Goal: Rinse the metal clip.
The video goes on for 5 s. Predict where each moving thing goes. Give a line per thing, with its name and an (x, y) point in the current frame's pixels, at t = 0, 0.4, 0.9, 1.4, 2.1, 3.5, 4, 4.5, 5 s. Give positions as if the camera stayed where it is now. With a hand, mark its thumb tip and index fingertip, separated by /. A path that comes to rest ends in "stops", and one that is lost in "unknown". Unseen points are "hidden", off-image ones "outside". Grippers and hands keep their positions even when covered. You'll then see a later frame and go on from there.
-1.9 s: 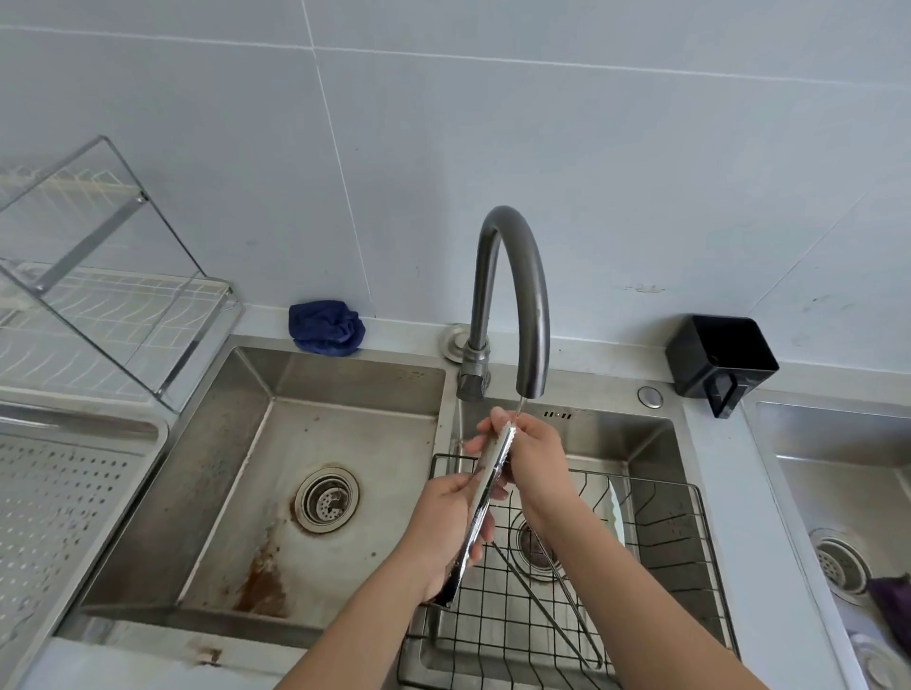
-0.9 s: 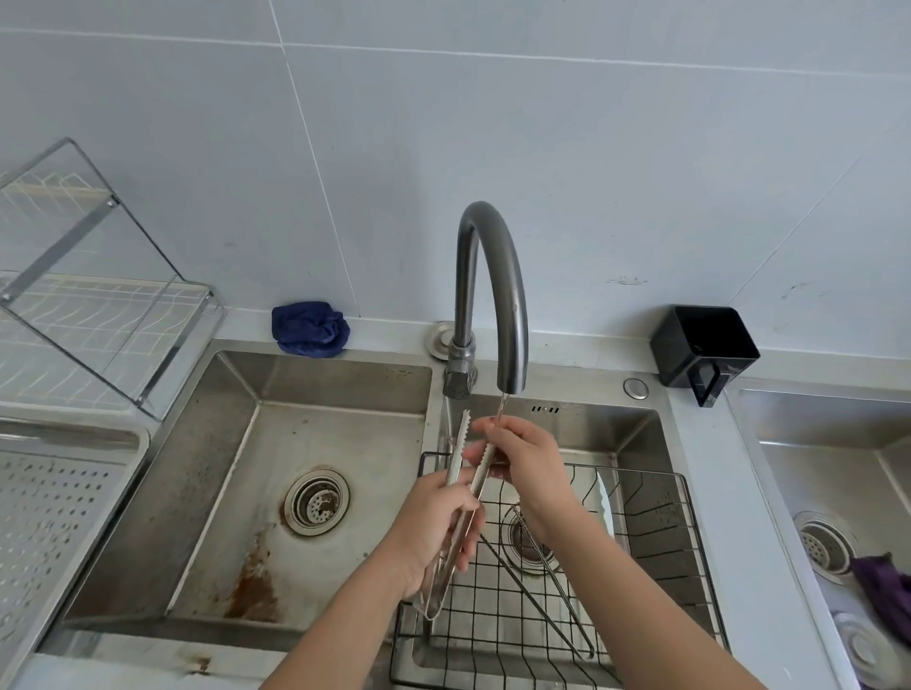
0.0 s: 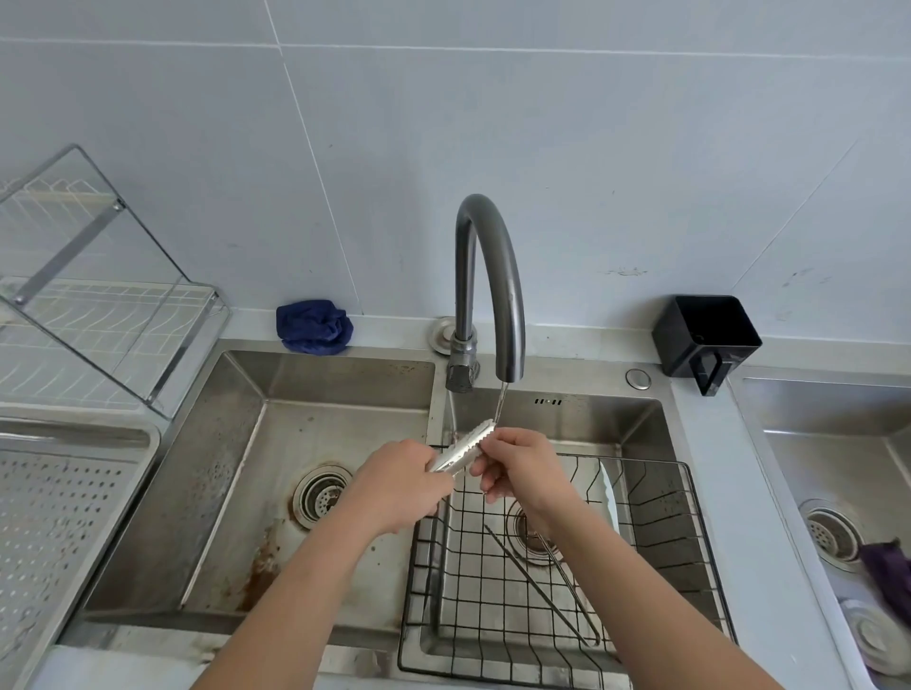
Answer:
serrated steel tongs: (444, 462) (441, 453) (446, 449) (454, 451) (436, 486) (455, 471) (453, 467) (455, 467) (462, 495)
left hand: (437, 487)/(441, 493) (433, 479)/(439, 482) (438, 474)/(437, 481) (443, 474)/(432, 484) (439, 476)/(446, 488) (436, 481)/(437, 488) (450, 470)/(444, 482) (450, 475)/(447, 488) (468, 423)/(486, 475)

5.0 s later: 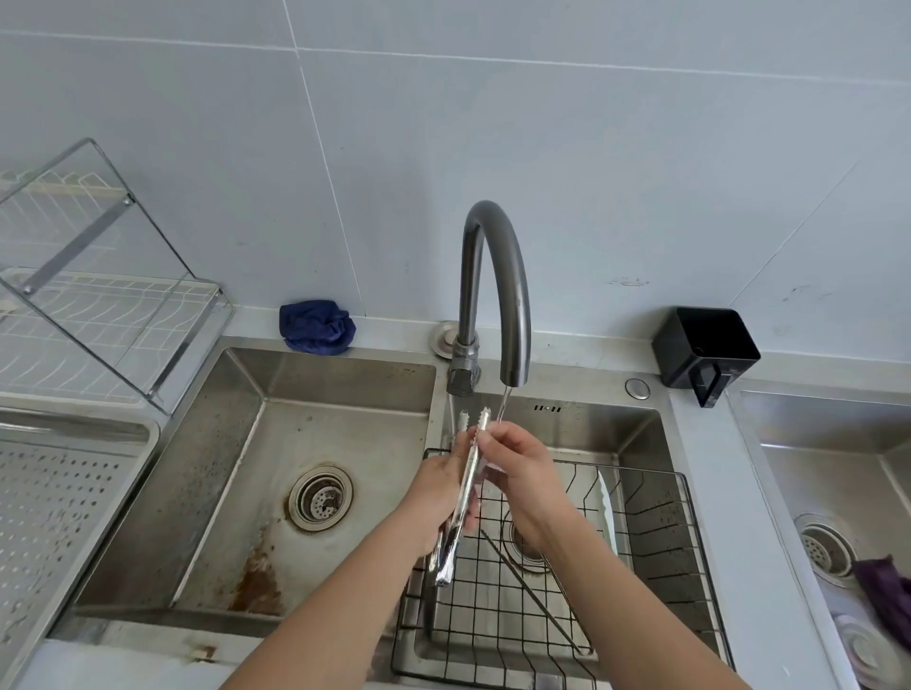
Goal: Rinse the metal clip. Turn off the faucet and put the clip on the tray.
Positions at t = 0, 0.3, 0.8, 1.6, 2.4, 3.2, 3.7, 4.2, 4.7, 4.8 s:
serrated steel tongs: (461, 498) (483, 478) (489, 498) (448, 493) (432, 512) (480, 549) (494, 563) (499, 584) stops
left hand: (469, 427)/(485, 479) (473, 407)/(506, 439) (494, 414)/(531, 451) (477, 470)/(465, 483) (442, 537)/(429, 514) (482, 562)/(458, 527) (476, 559)/(469, 508) (454, 554)/(436, 488) (454, 561)/(436, 491) (454, 563)/(435, 493)
right hand: (477, 436)/(470, 445) (487, 423)/(483, 433) (492, 444)/(484, 435) (483, 419)/(476, 400) (464, 381)/(473, 384) (461, 374)/(475, 381) (464, 373)/(475, 370) (465, 368)/(471, 373) (467, 358)/(472, 364) (473, 365)/(477, 369)

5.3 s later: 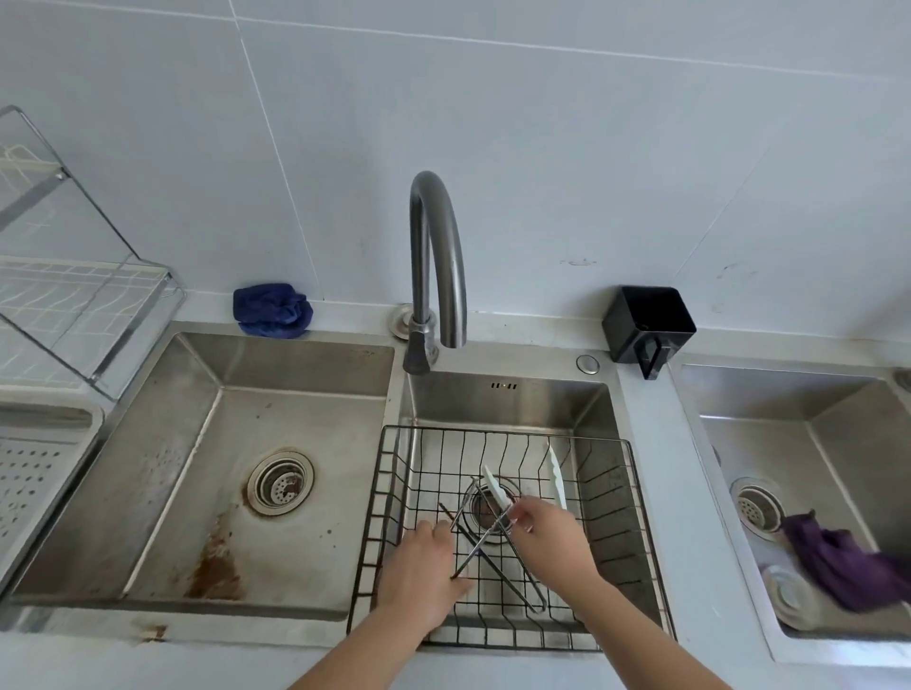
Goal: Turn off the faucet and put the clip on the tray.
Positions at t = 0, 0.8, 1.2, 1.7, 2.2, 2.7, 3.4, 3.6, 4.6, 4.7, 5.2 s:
serrated steel tongs: (470, 548) (443, 515) (381, 493) (153, 526) outside outside outside outside outside stops
slim steel tongs: (503, 561) (494, 552) (488, 541) (257, 576) outside outside outside outside outside stops
left hand: (471, 575)/(448, 520) (454, 532)/(428, 496) (389, 518)/(361, 497) (137, 586)/(101, 576) outside outside outside outside outside outside (260, 543)/(263, 460)
right hand: (520, 525)/(506, 518) (497, 564)/(510, 537) (485, 549)/(499, 519) (296, 556)/(332, 495) outside/(28, 550) outside outside outside outside/(50, 485) (41, 534)/(93, 500) (346, 550)/(378, 523)

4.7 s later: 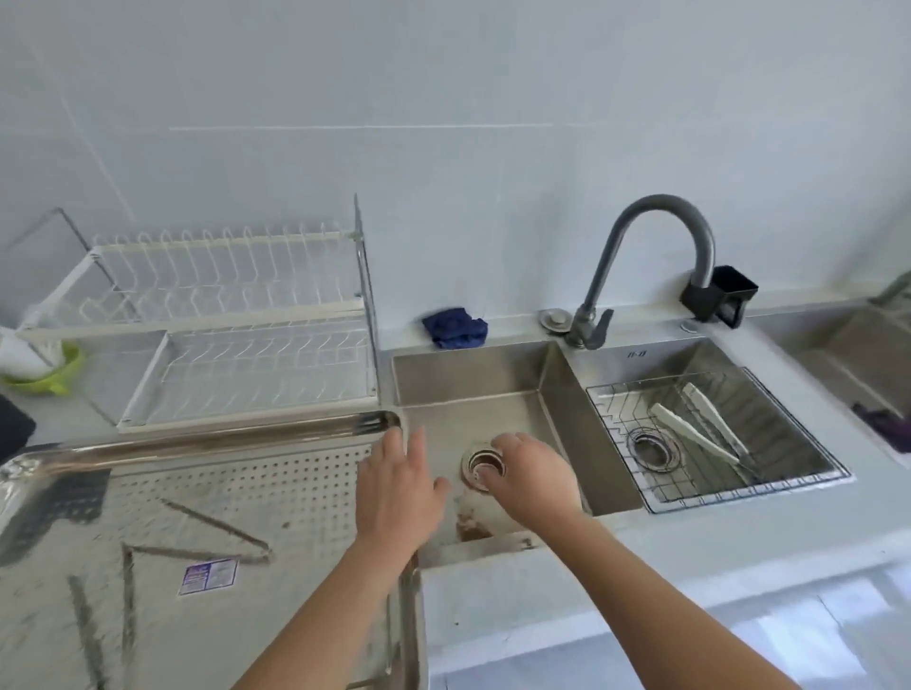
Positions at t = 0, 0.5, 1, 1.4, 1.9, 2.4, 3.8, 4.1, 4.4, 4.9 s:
serrated steel tongs: (107, 626) (107, 626) (107, 626) (107, 626) (107, 626) (107, 626) (107, 626) (107, 626) (107, 626) (149, 608)
white-tipped tongs: (709, 432) (709, 432) (709, 432) (710, 437) (721, 432) (695, 408) (372, 510) (321, 494) (312, 500) (294, 504)
left hand: (440, 472)/(416, 421) (628, 435)/(601, 387) (667, 432)/(643, 397) (664, 459)/(634, 424) (666, 452)/(636, 415) (640, 446)/(604, 413) (290, 651)/(210, 640) (221, 615)/(147, 607) (189, 601)/(128, 590) (160, 618)/(107, 596)
right hand: (482, 462)/(491, 441) (676, 431)/(678, 417) (722, 434)/(721, 427) (710, 444)/(731, 414) (724, 437)/(736, 420) (707, 418)/(709, 400) (375, 542)/(385, 489) (317, 522)/(331, 478) (308, 523)/(323, 478) (273, 535)/(294, 485)

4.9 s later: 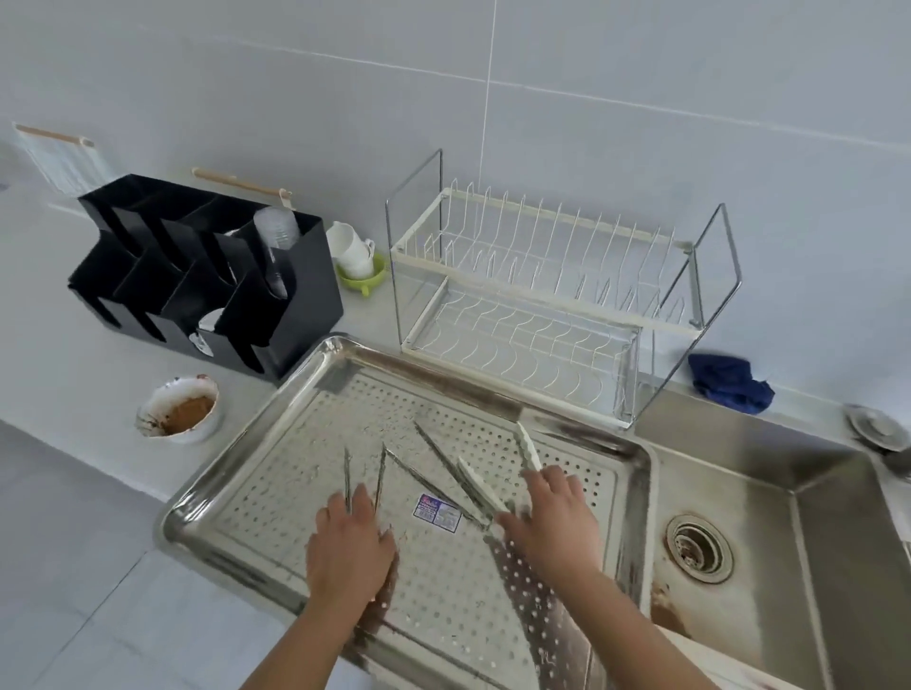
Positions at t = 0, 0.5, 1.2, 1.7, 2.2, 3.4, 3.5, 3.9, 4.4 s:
serrated steel tongs: (363, 498) (362, 495) (360, 482) (358, 486) (356, 487) (342, 487) stops
slim steel tongs: (443, 481) (453, 491) (423, 499) (407, 510) stops
white-tipped tongs: (515, 489) (523, 502) (523, 502) (523, 502) (523, 502) (491, 543) (486, 541) (480, 549) (473, 549)
left hand: (390, 527)/(360, 484) (372, 515)/(350, 470) (355, 494)/(343, 439) (351, 500)/(348, 456) (357, 501)/(352, 450) (310, 478)/(314, 456) (313, 472)/(316, 455) (309, 467)/(314, 460) (310, 470)/(313, 462)
right hand: (494, 511)/(520, 472) (476, 521)/(463, 518) (408, 511)/(436, 510) (384, 512)/(422, 505) (382, 513)/(427, 504) (459, 543)/(532, 534) (453, 544)/(528, 535) (442, 549)/(523, 545) (438, 550)/(518, 544)

